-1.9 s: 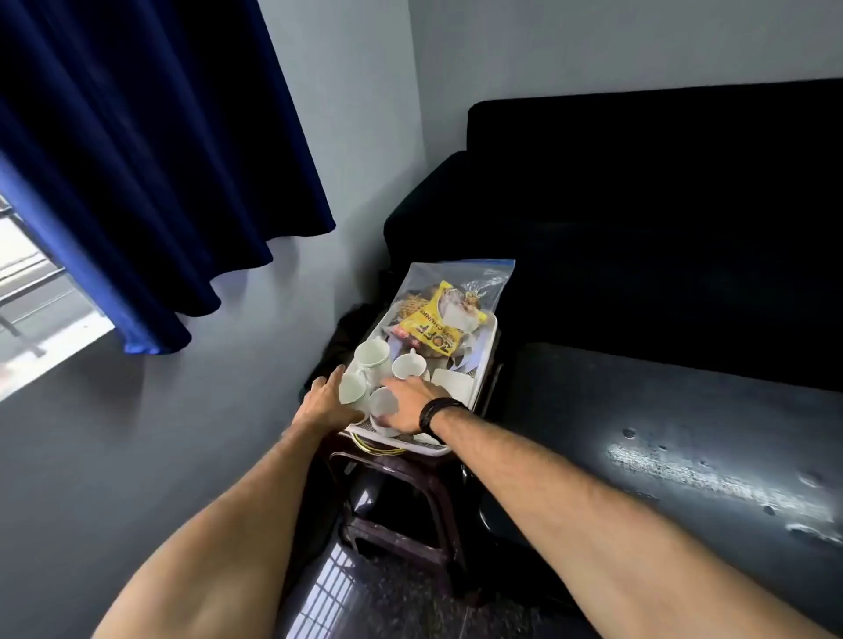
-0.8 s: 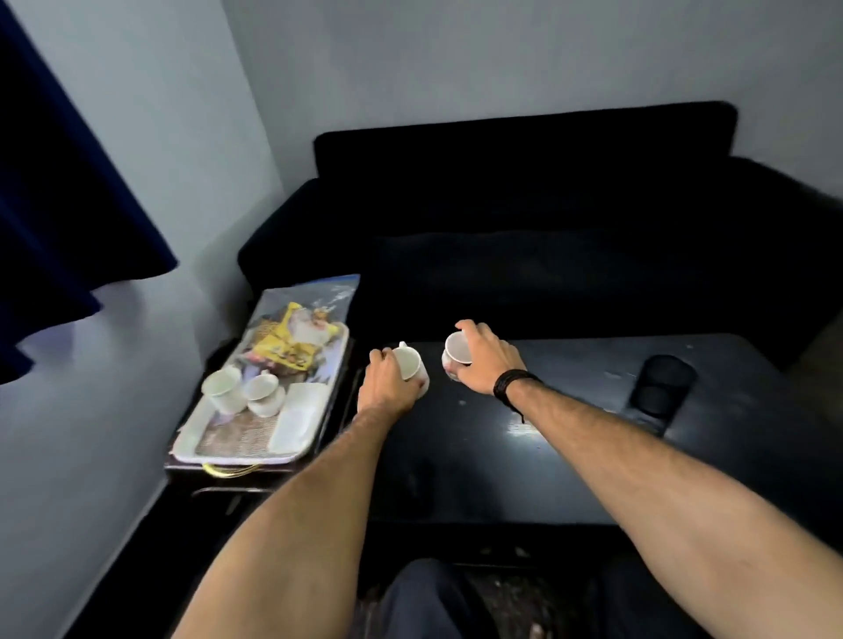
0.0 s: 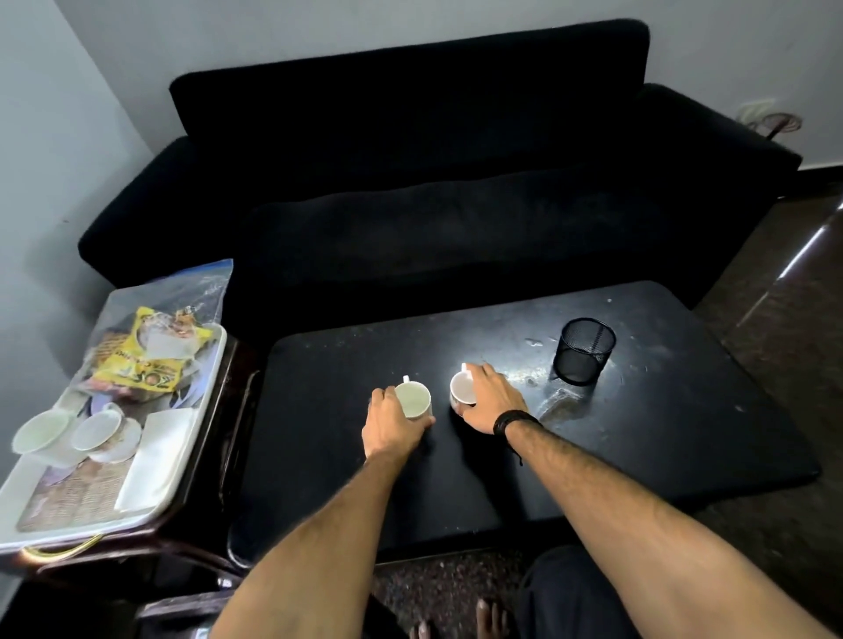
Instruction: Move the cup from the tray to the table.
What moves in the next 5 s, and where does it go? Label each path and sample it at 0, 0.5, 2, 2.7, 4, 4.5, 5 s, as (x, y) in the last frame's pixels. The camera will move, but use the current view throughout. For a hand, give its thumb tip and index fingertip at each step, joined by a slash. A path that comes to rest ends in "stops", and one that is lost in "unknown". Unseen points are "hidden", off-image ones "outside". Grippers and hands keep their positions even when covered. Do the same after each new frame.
plain white mug: (47, 437) (47, 437) (52, 432) (286, 319) (403, 353) (401, 362) (401, 362)
patterned white teacup: (105, 433) (105, 433) (83, 436) (366, 302) (449, 348) stops
left hand: (434, 415)/(399, 400) (441, 420)/(390, 392) (81, 434)/(36, 434) (307, 326)/(272, 316) (422, 362)/(390, 351) (360, 334)/(323, 333) (134, 440)/(114, 449)
right hand: (453, 401)/(467, 368) (450, 412)/(469, 370) (83, 455)/(94, 418) (357, 324)/(368, 277) (439, 360)/(449, 330) (384, 340)/(401, 297) (199, 420)/(216, 369)

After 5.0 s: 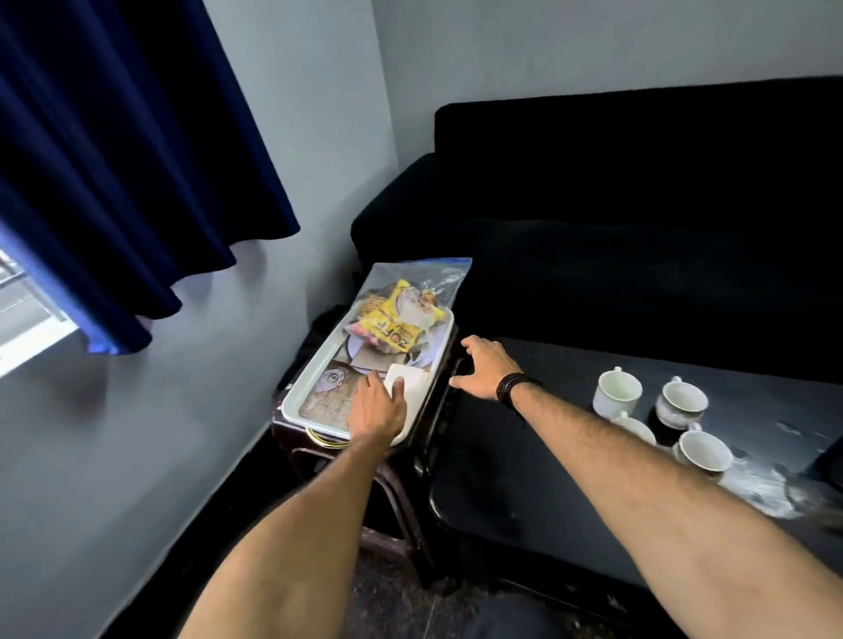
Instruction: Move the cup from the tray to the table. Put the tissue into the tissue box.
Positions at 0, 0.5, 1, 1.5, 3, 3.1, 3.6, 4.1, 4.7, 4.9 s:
folded white tissue: (411, 389) (411, 389) (395, 398) (552, 333) outside outside outside outside outside outside
left hand: (398, 379)/(378, 381) (375, 410)/(355, 400) (375, 409)/(355, 400) (502, 385)/(472, 365) (810, 564)/(760, 493) stops
right hand: (449, 381)/(465, 344) (395, 396)/(414, 365) (401, 400)/(410, 371) (566, 333)/(574, 323) outside outside outside outside outside outside

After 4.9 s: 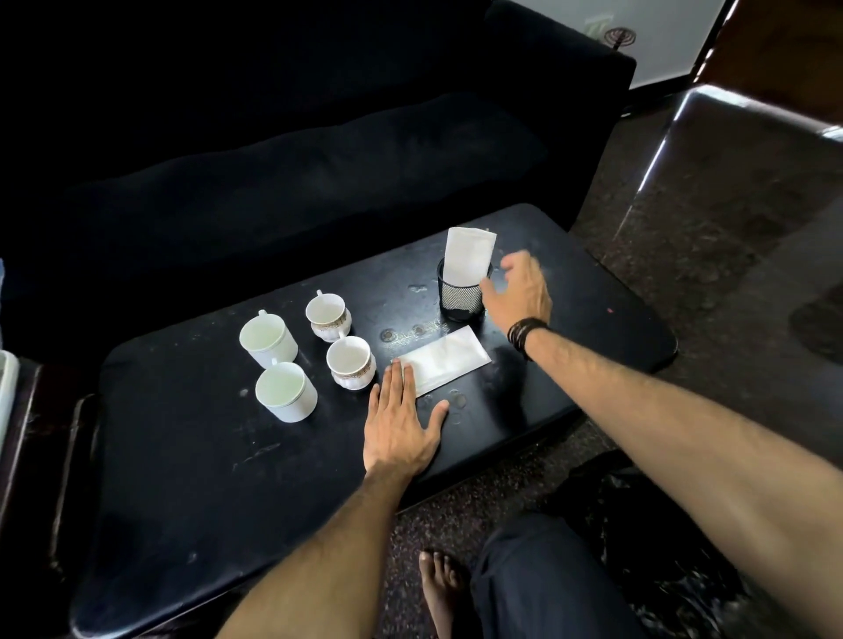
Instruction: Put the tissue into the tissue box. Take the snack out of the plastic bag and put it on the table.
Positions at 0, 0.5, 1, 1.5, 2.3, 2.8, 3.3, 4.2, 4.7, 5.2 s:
folded white tissue: (443, 360) (436, 359) (470, 321) (472, 238) (457, 255) (463, 266) stops
left hand: (442, 401)/(403, 363) (442, 400)/(403, 362) (443, 401)/(403, 364) (443, 401)/(403, 364) (443, 401)/(404, 364) (443, 401)/(402, 364) (405, 360)/(365, 314) outside outside outside
right hand: (486, 281)/(503, 269) (447, 347)/(464, 347) (489, 305)/(482, 288) (492, 213)/(474, 200) (453, 260)/(466, 215) (450, 265)/(467, 208) (392, 271)/(405, 210) outside outside/(9, 332) outside

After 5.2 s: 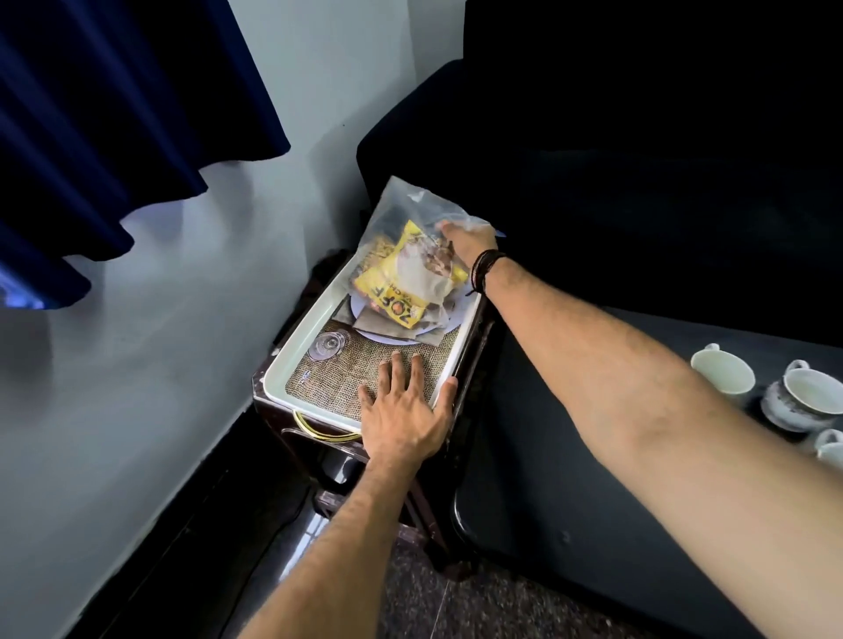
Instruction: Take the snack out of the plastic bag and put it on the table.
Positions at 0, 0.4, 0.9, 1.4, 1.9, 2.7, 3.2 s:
clear zip plastic bag: (415, 257) (530, 123) (602, 391) (608, 415) (642, 434) (666, 447) (656, 445)
yellow Zoff snack packet: (408, 274) (518, 175) (601, 453) (602, 478) (639, 485) (656, 498) (654, 496)
left hand: (451, 380)/(412, 349) (461, 375)/(406, 349) (617, 335)/(555, 337) (597, 367)/(582, 370) (638, 363)/(653, 402) (609, 379)/(625, 409) (624, 411)/(611, 441)
right hand: (441, 225)/(442, 234) (558, 49)/(545, 81) (587, 385)/(590, 405) (593, 490)/(590, 368) (669, 380)/(656, 394) (681, 395)/(693, 420) (659, 384)/(679, 367)

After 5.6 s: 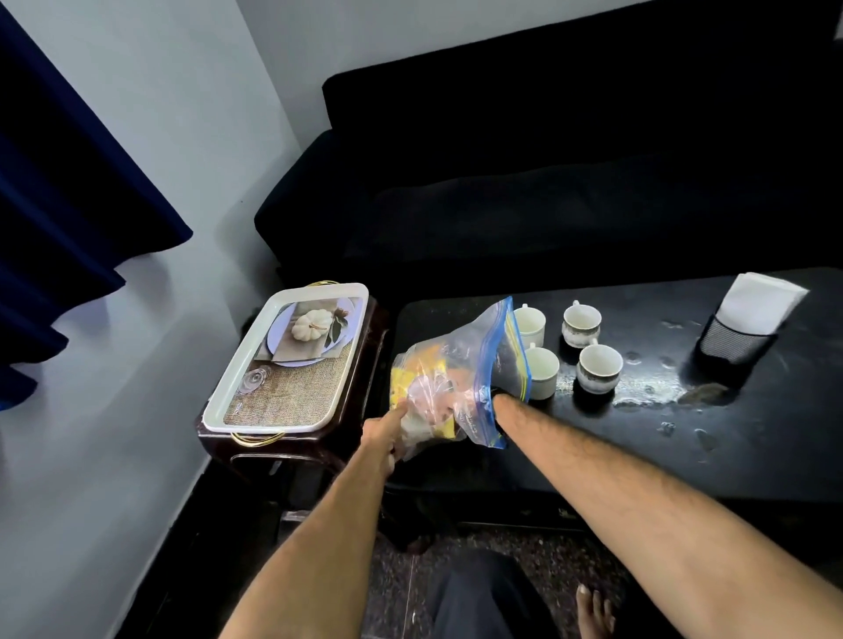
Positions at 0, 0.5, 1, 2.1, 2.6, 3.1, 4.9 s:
clear zip plastic bag: (458, 378) (458, 376) (426, 387) (408, 384) (419, 379) (425, 379) hidden
yellow Zoff snack packet: hidden hidden (511, 290) (479, 391) stops
green snack packet: hidden hidden (410, 408) hidden (416, 416) hidden (485, 342)
orange and red snack packet: (424, 360) (409, 375) (395, 389) hidden (386, 390) (383, 391) hidden
left hand: (411, 403)/(409, 420) (406, 408)/(409, 414) (366, 436)/(360, 448) (450, 409)/(377, 376) (448, 435)/(366, 400) (454, 434)/(373, 410) unknown

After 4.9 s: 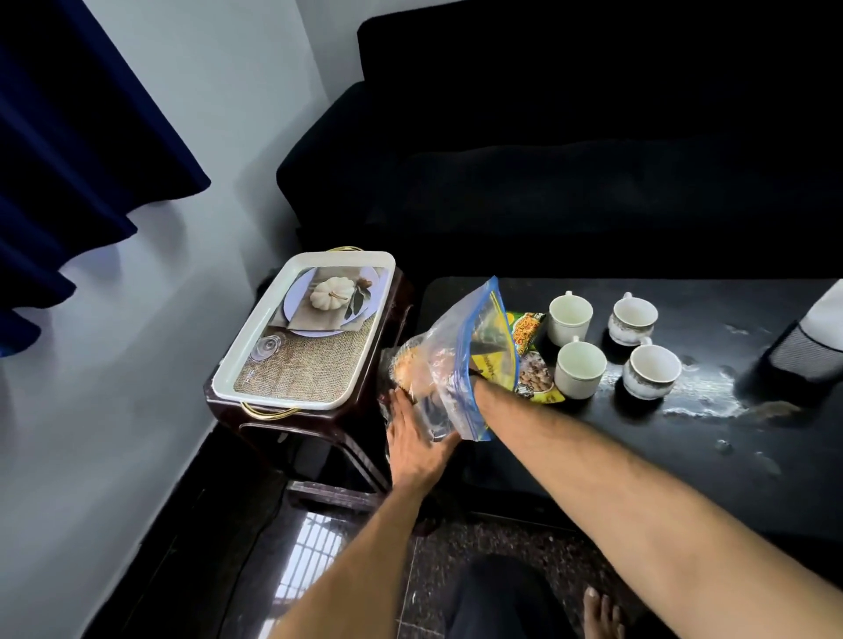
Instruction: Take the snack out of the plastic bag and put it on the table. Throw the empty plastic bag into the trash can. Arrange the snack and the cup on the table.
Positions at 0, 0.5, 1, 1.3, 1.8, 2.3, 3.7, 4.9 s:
clear zip plastic bag: hidden (432, 332) (398, 294) (404, 288) (461, 264) (535, 260) outside outside
orange and red snack packet: hidden (518, 253) (465, 321) (454, 344) hidden hidden hidden (529, 407)

